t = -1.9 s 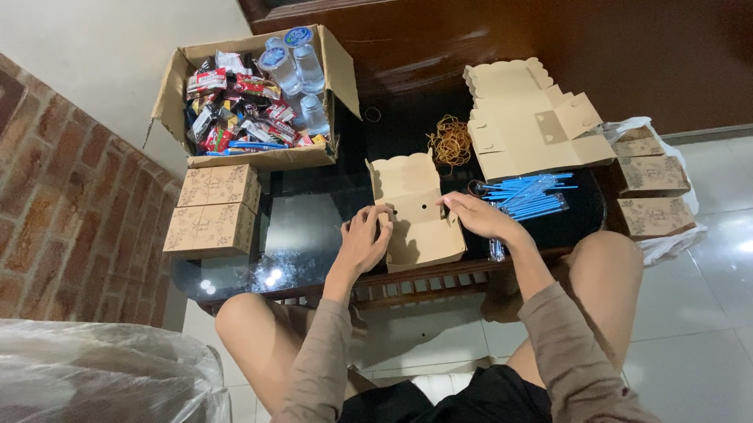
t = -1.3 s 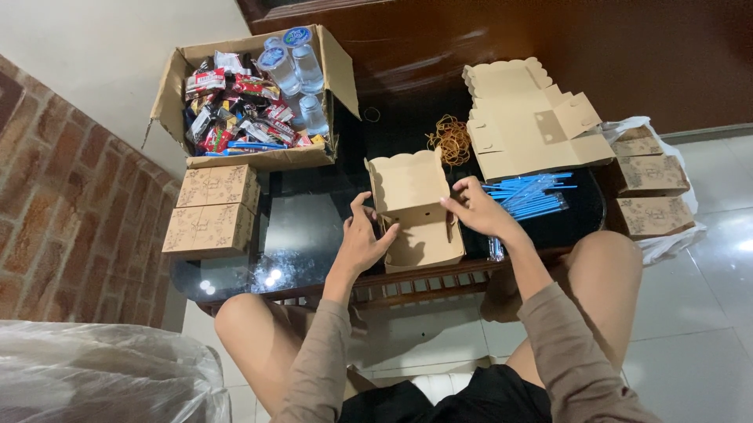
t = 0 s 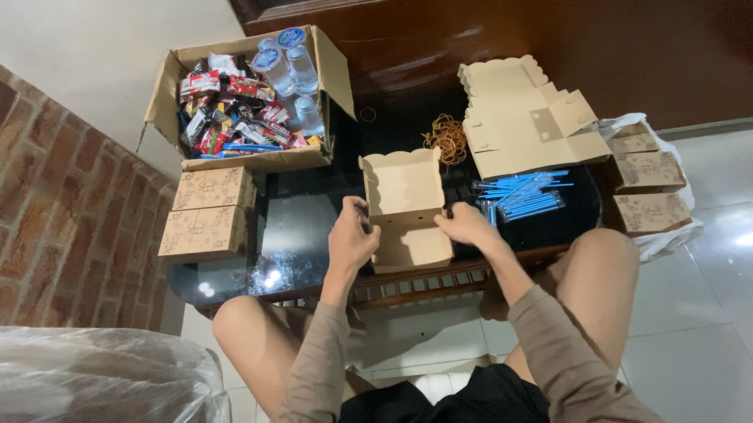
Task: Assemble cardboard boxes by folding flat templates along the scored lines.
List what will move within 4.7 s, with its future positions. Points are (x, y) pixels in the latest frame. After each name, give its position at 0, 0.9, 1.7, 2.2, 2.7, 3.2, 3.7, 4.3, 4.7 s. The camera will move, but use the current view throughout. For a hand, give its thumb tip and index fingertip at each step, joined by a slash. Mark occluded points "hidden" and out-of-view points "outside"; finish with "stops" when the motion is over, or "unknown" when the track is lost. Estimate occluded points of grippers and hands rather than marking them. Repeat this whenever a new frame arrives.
brown cardboard box with scalloped lid: (407, 214) (370, 215) stops
left hand: (372, 230)/(366, 208) (406, 218)/(405, 226) (394, 228)/(399, 230) (393, 228)/(397, 231) (391, 229)/(395, 235) (391, 229)/(394, 230) (389, 227)/(395, 230) (397, 231)/(398, 232) (397, 230)/(398, 232)
right hand: (432, 225)/(448, 232) (403, 226)/(410, 228) (399, 227)/(405, 231) (409, 227)/(407, 234) stops

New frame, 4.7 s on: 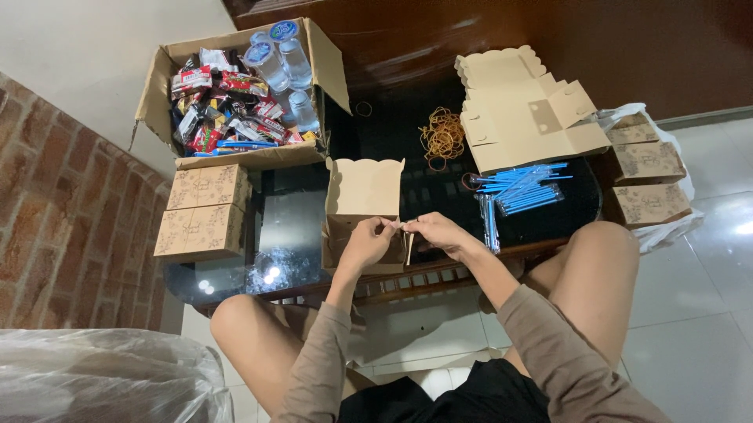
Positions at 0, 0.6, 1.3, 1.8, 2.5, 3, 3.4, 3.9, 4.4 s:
brown cardboard box with scalloped lid: (364, 216) (364, 216) (365, 217) (366, 216) (370, 216) (379, 214) (408, 220) (414, 209) (417, 202)
left hand: (395, 227)/(396, 229) (394, 226)/(395, 230) (394, 229)/(393, 232) (399, 227)/(397, 230) (399, 232)/(398, 233) (407, 236)/(407, 229) (366, 208)/(363, 209) (387, 215)/(383, 213) (402, 230)/(390, 219)
right hand: (404, 226)/(402, 235) (404, 228)/(404, 236) (405, 219)/(403, 230) (408, 222)/(405, 226) (401, 224)/(403, 231) (411, 228)/(420, 235) (437, 214)/(441, 212) (455, 203)/(457, 191) (455, 195)/(462, 181)

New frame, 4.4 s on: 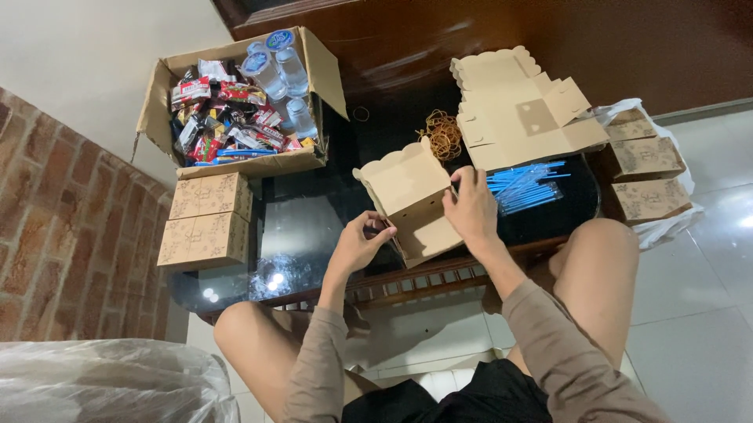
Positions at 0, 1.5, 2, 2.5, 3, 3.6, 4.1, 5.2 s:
left hand: (398, 231)/(386, 221) (388, 223)/(390, 228) (388, 227)/(385, 232) (392, 226)/(399, 236) (389, 226)/(390, 232) stops
right hand: (449, 195)/(456, 182) (394, 226)/(392, 228) (401, 223)/(398, 226) (400, 224)/(399, 227) (399, 227)/(397, 229) (399, 226)/(398, 230) (399, 226)/(399, 230) (393, 229)/(392, 233)

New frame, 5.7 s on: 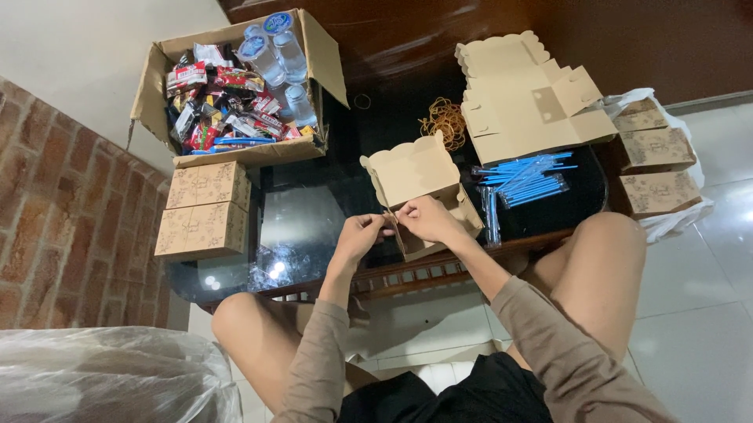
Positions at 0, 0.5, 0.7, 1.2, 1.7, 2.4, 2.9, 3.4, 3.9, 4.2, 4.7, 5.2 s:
brown cardboard box with scalloped lid: (420, 197) (421, 197) (421, 196) (422, 196) (420, 197) (421, 197) (419, 197) (404, 205) (403, 204) (411, 212) (414, 218) (415, 222)
left hand: (386, 219)/(391, 222) (391, 217)/(392, 225) (391, 216)/(393, 224) (389, 217)/(393, 223) (392, 215)/(396, 219) (384, 203)/(372, 196) (386, 207)/(367, 183) (364, 202)/(363, 184) (373, 202)/(358, 189) (379, 211)/(372, 194) (379, 215)/(378, 207) (373, 195)/(371, 188)
right hand: (397, 218)/(397, 219) (399, 221)/(400, 220) (398, 222)/(400, 219) (394, 220)/(394, 224) (389, 215)/(396, 228) (393, 216)/(406, 218) (381, 199)/(385, 196) (379, 189)/(381, 183) (366, 193)/(377, 182) (355, 211)/(357, 169) (378, 197)/(378, 190) (379, 201)/(382, 191)

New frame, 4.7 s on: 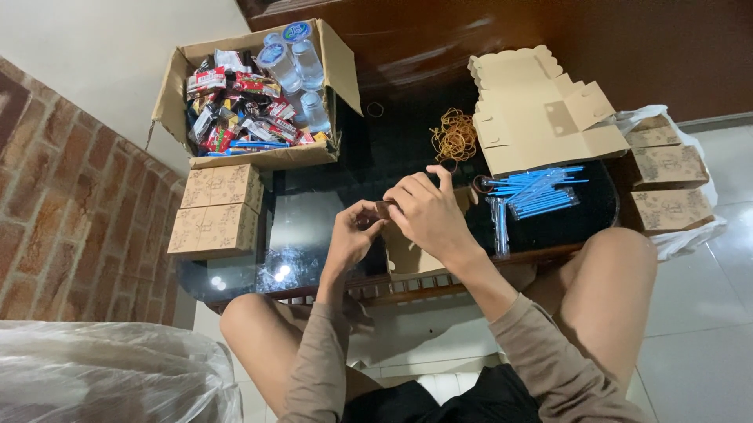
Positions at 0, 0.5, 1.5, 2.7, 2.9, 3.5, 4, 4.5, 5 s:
left hand: (389, 223)/(389, 215) (384, 204)/(383, 197) (386, 222)/(388, 221) (392, 214)/(376, 192) (374, 207)/(364, 188) (368, 204)/(374, 195) (369, 204)/(364, 187) (374, 213)/(372, 199) (371, 211)/(372, 205)
right hand: (390, 206)/(389, 199) (390, 210)/(394, 200) (399, 210)/(393, 203) (447, 200)/(456, 166) (455, 197)/(453, 180) (463, 194)/(451, 186) (447, 191)/(445, 177) (376, 214)/(375, 203) (430, 194)/(428, 193)

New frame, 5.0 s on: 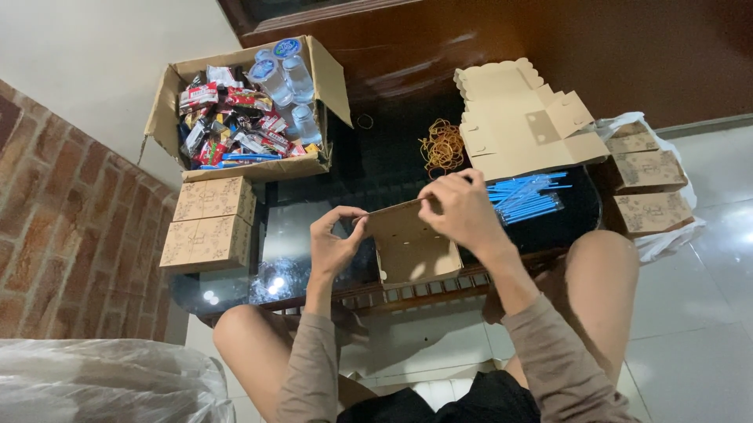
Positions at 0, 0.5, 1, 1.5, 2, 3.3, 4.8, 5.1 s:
brown cardboard box with scalloped lid: (414, 239) (409, 236) (373, 243) (365, 243) stops
left hand: (366, 219)/(367, 213) (358, 216)/(361, 208) (377, 216)/(386, 209) (378, 231)/(397, 208) (383, 219)/(396, 206) (407, 231)/(398, 215) (387, 223)/(397, 205) (390, 220)/(397, 204)
right hand: (423, 201)/(421, 200) (448, 193)/(447, 195) (404, 223)/(403, 217) (408, 234)/(396, 221) (407, 223)/(403, 226) (399, 226)/(391, 221) (401, 233)/(400, 226) (403, 236)/(402, 231)

